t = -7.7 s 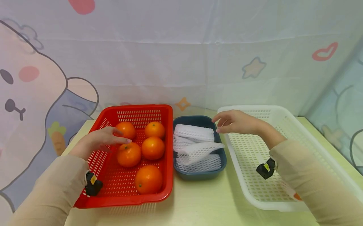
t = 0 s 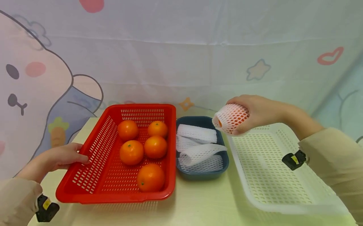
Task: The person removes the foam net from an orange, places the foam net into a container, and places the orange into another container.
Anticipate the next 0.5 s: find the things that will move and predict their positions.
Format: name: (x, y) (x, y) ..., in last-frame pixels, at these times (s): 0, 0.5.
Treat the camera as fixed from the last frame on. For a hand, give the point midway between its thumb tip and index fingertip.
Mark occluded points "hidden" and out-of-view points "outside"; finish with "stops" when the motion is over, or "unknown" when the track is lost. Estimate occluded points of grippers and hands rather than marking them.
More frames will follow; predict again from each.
orange: (233, 119) (224, 119)
white foam net: (231, 119) (223, 119)
right hand: (226, 120) (219, 119)

